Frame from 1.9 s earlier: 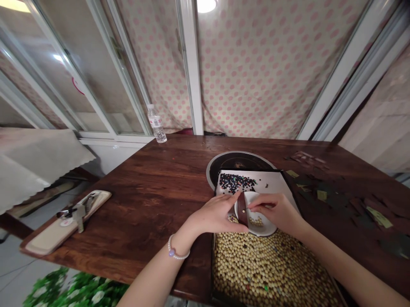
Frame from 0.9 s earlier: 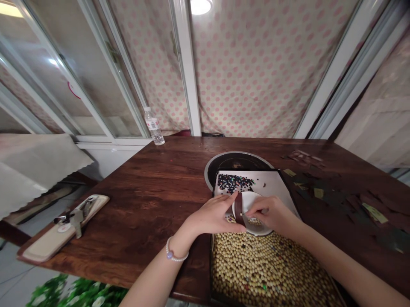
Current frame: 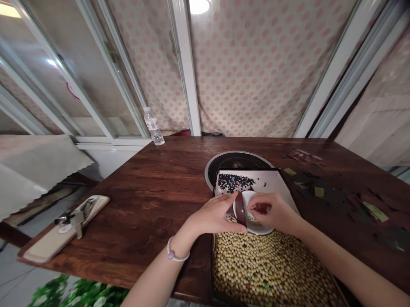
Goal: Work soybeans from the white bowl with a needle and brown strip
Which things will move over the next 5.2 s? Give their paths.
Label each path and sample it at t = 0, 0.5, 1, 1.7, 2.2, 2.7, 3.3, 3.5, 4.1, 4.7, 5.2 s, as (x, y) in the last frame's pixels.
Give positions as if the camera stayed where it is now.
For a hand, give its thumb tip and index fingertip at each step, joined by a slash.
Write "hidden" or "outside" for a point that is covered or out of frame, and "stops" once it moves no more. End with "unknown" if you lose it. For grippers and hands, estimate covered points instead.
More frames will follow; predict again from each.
thin needle: (247, 210) (246, 215) (245, 203) (245, 204) (245, 207) (246, 201) (247, 215) (247, 218) (247, 204) (244, 217) (255, 205)
right hand: (251, 212)/(248, 215) (250, 213)/(247, 216) (250, 202)/(245, 205) (251, 204)/(248, 208) (252, 212)/(250, 216) (254, 210)/(251, 212) (255, 214)/(252, 216) (254, 214)/(251, 216) (254, 213)/(251, 216) (253, 211)/(252, 217) (263, 205)/(261, 208)

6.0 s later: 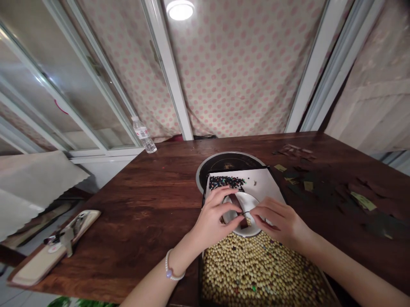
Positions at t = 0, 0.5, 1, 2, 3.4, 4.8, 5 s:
thin needle: (247, 212) (247, 215) (246, 214) (253, 202) (253, 216) (256, 221) (255, 221)
left hand: (242, 217)/(242, 215) (240, 216)/(241, 216) (240, 216)/(241, 216) (235, 210)/(236, 209) (244, 235)/(241, 234) (248, 223)/(247, 221) (248, 223)/(247, 221)
right hand: (257, 216)/(252, 220) (256, 218)/(252, 220) (254, 216)/(249, 221) (264, 205)/(260, 208) (262, 218)/(260, 223) (266, 226)/(262, 227) (267, 227)/(264, 228)

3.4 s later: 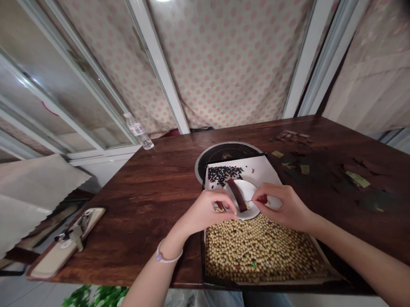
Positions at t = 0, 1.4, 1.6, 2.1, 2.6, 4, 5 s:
left hand: (241, 219)/(238, 218) (245, 208)/(244, 206) (245, 208)/(244, 206) (245, 207)/(245, 205) (245, 207)/(246, 205) (244, 205)/(241, 198) (221, 193)/(231, 196)
right hand: (258, 202)/(256, 207) (262, 209)/(258, 210) (263, 209)/(259, 210) (262, 209)/(257, 211) (263, 209)/(256, 211) (258, 201)/(256, 205) (255, 199)/(254, 201)

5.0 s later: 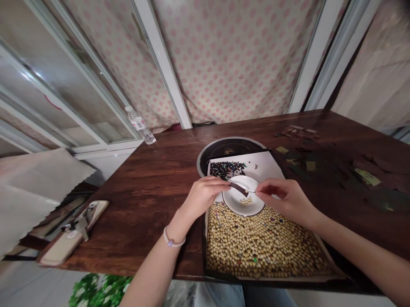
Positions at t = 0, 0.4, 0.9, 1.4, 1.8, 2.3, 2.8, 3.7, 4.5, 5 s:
brown strip: (238, 188) (236, 195) (236, 195) (233, 197) (231, 198) (227, 193) (229, 196) (227, 195) (225, 198) (225, 198)
thin needle: (252, 192) (250, 192) (251, 193) (249, 193) (248, 194) (249, 194) (249, 194) (248, 194) (232, 196) (232, 191)
left hand: (222, 188)/(233, 191) (222, 185)/(226, 186) (223, 188)/(229, 187) (227, 190)/(225, 183) (229, 190)/(229, 186) (236, 212)/(235, 182) (232, 217)/(233, 178) (235, 215)/(234, 184) (232, 218)/(232, 184) (231, 217)/(233, 183)
right hand: (258, 195)/(257, 197) (257, 195)/(257, 197) (257, 195)/(256, 197) (256, 196)/(256, 199) (255, 196)/(256, 199) (255, 197)/(255, 199) (255, 196)/(255, 200) (255, 196)/(255, 199) (238, 198)/(236, 200) (239, 196)/(239, 199)

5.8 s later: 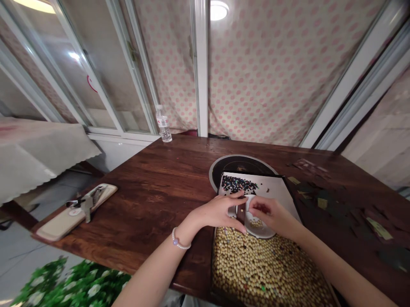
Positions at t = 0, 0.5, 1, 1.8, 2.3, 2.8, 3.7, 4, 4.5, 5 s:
left hand: (247, 238)/(253, 201) (247, 235)/(253, 195) (247, 235)/(250, 194) stops
right hand: (250, 210)/(252, 215) (250, 208)/(249, 211) (250, 210)/(247, 210) (252, 209)/(248, 212) (251, 206)/(247, 208) (252, 207)/(247, 208) (251, 206)/(246, 210) (251, 207)/(246, 210) (253, 213)/(248, 214) (254, 213)/(249, 214)

